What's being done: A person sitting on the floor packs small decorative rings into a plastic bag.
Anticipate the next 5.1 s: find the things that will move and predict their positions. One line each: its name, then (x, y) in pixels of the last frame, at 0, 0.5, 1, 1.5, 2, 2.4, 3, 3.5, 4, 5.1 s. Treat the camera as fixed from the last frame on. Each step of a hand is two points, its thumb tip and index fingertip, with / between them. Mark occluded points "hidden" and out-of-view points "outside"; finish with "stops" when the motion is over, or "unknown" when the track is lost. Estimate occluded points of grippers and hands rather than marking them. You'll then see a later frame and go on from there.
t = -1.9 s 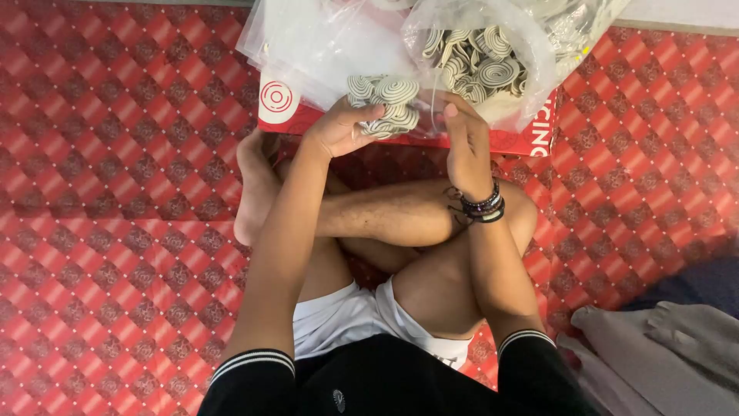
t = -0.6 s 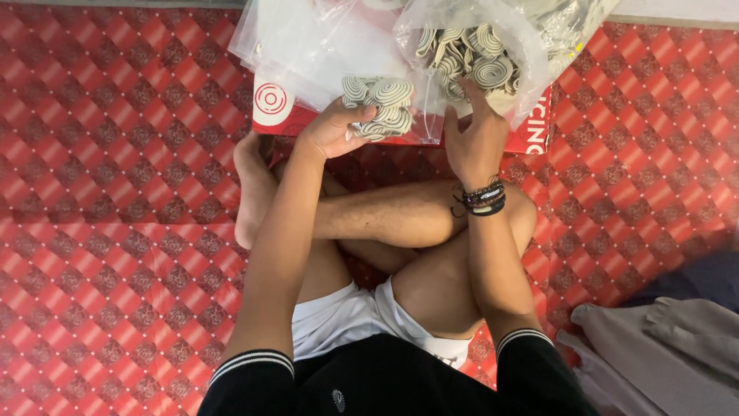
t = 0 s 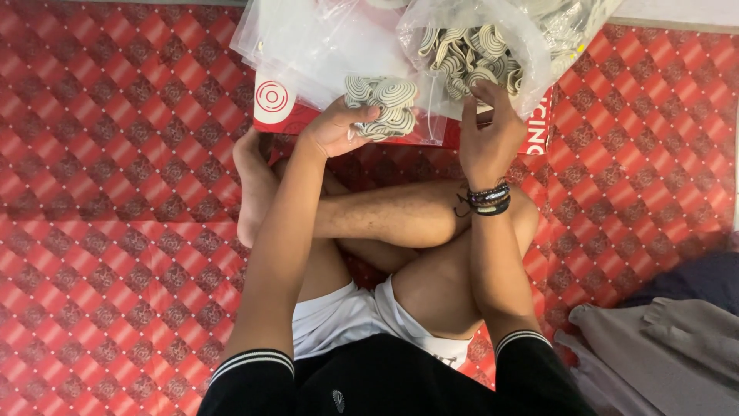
striped spiral disc: (482, 83) (456, 103) (399, 119) hidden hidden hidden hidden hidden hidden hidden
striped spiral disc: hidden (478, 84) (478, 84) (478, 84) (474, 88) (462, 93) (461, 94) (465, 90) (433, 110) (414, 113)
right hand: (475, 101)/(481, 85) (471, 102)/(478, 94) (432, 113)/(438, 112) (462, 104)/(453, 92) (455, 112)/(480, 73) (453, 120)/(469, 84) (458, 121)/(460, 106) (475, 94)/(470, 84) (445, 110)/(452, 97) (419, 121)/(434, 109)

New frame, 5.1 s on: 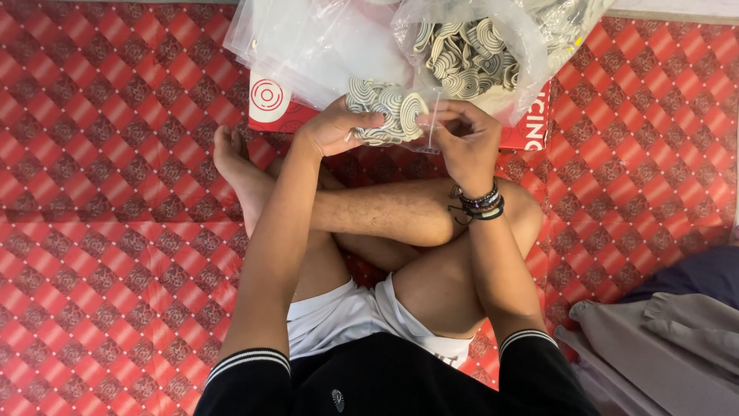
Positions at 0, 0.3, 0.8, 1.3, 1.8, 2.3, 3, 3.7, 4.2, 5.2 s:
small clear zip bag of spiral pieces: (390, 113) (389, 108) (388, 104) (383, 121) (386, 146) stops
striped spiral disc: (412, 112) (412, 104) (414, 91) (410, 96) hidden hidden hidden hidden hidden hidden
striped spiral disc: hidden hidden hidden hidden hidden (459, 84) (459, 81) (462, 99) (422, 110) hidden
left hand: (379, 118)/(385, 103) (378, 112)/(385, 97) (368, 106)/(380, 89) (354, 138)/(374, 93) (410, 122)/(408, 119) (409, 108)/(407, 119) (401, 99)/(399, 117) (414, 115)/(413, 113) (413, 116)/(408, 115) (413, 105)/(402, 131)
right hand: (417, 120)/(433, 107) (446, 107)/(445, 100) (426, 111)/(429, 95) (428, 115)/(429, 88) (413, 135)/(417, 107) (411, 132)/(413, 111) (459, 94)/(462, 80) (464, 93)/(464, 83) (429, 103)/(430, 98) (425, 124)/(419, 117)

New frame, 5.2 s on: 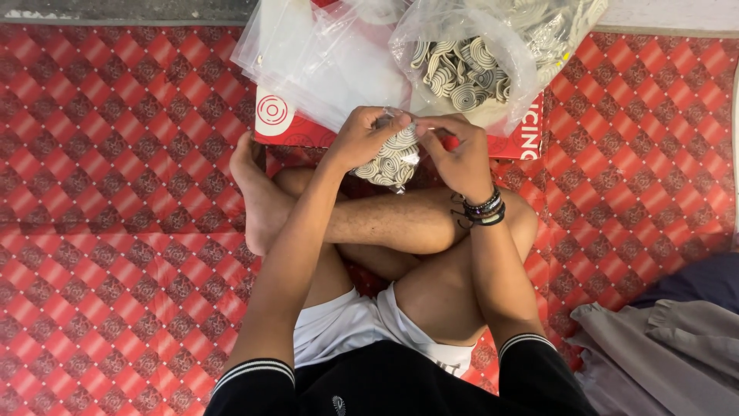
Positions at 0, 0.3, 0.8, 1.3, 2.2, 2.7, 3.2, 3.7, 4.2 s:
left hand: (411, 115)/(401, 140) (415, 119)/(405, 140) (413, 136)/(413, 123) (412, 137)/(409, 122) (408, 131)/(409, 127) (409, 128)/(408, 128) (401, 127)/(403, 123) (403, 122)/(408, 123) (405, 120)/(406, 125)
right hand: (423, 133)/(416, 127) (410, 141)/(412, 133) (419, 131)/(421, 122) (410, 138)/(411, 120) (421, 139)/(425, 122) (428, 144)/(435, 133) (431, 140)/(448, 130) (420, 139)/(434, 132) (421, 136)/(441, 134)

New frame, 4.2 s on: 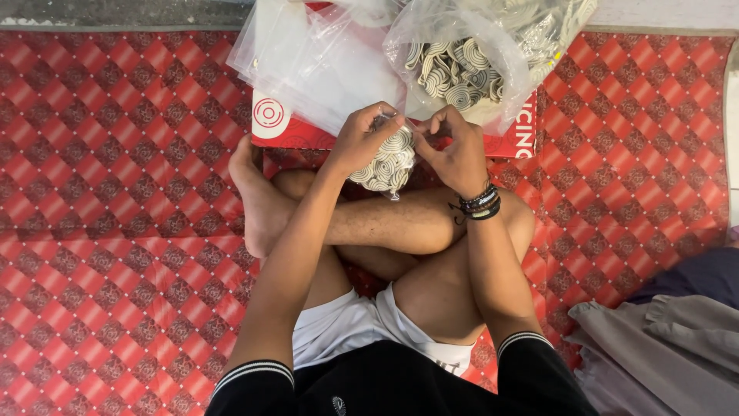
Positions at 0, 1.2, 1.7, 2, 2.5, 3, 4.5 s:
small clear zip bag of spiral pieces: (387, 158) (384, 160) (390, 157) (402, 147) (386, 142) (381, 139) (388, 134)
left hand: (401, 120)/(402, 125) (404, 122)/(398, 134) (410, 131)/(408, 107) (426, 175)/(406, 101) (385, 152)/(425, 107) (388, 137)/(425, 115) (419, 107)/(414, 116)
right hand: (417, 136)/(437, 134) (411, 132)/(416, 127) (422, 125)/(425, 119) (432, 124)/(428, 123) (422, 135)/(421, 129) (413, 138)/(427, 137) (423, 120)/(428, 122)

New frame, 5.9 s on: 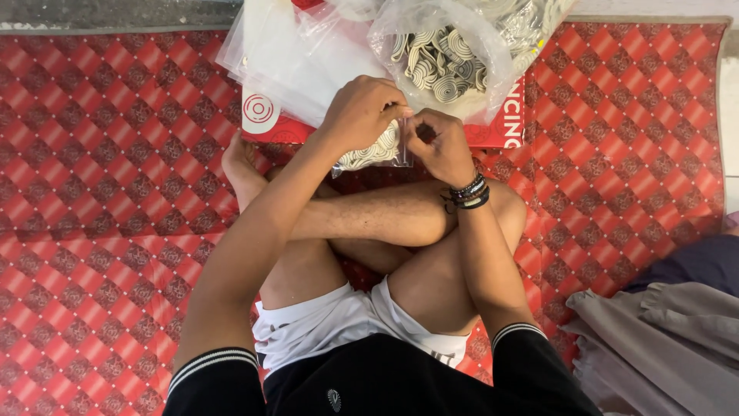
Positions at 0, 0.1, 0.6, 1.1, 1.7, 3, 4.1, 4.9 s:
small clear zip bag of spiral pieces: (372, 143) (370, 142) (362, 132) (372, 160) (375, 167) hidden hidden hidden
empty clear zip bag: hidden hidden hidden hidden hidden hidden (365, 100) (384, 124)
left hand: (407, 109)/(400, 121) (406, 112)/(400, 113) (394, 94)/(391, 92) (406, 124)/(396, 135) (399, 123)/(391, 136) (343, 1)/outside (355, 115)/(357, 98) (405, 152)/(408, 71)
right hand: (406, 130)/(410, 137) (405, 135)/(408, 137) (400, 151)/(398, 146) (407, 143)/(408, 147) (403, 140)/(405, 143) (424, 118)/(421, 110) (388, 129)/(402, 95) (398, 121)/(401, 108)

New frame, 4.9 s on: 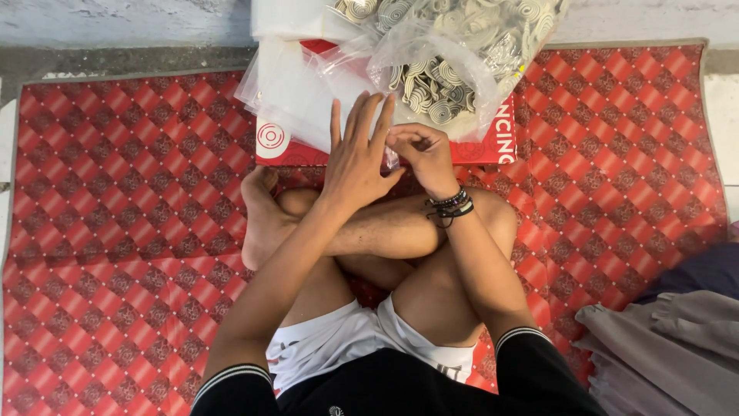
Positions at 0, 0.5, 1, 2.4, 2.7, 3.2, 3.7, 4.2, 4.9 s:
left hand: (397, 169)/(392, 95) (414, 173)/(401, 92) (413, 166)/(403, 92) (389, 162)/(379, 112) (391, 160)/(378, 112) stops
right hand: (389, 142)/(391, 130) (404, 138)/(396, 131) (399, 145)/(396, 137) (407, 127)/(406, 113) (414, 122)/(411, 101) (415, 124)/(416, 97) (425, 118)/(419, 104) (416, 120)/(406, 104) (423, 114)/(418, 103)

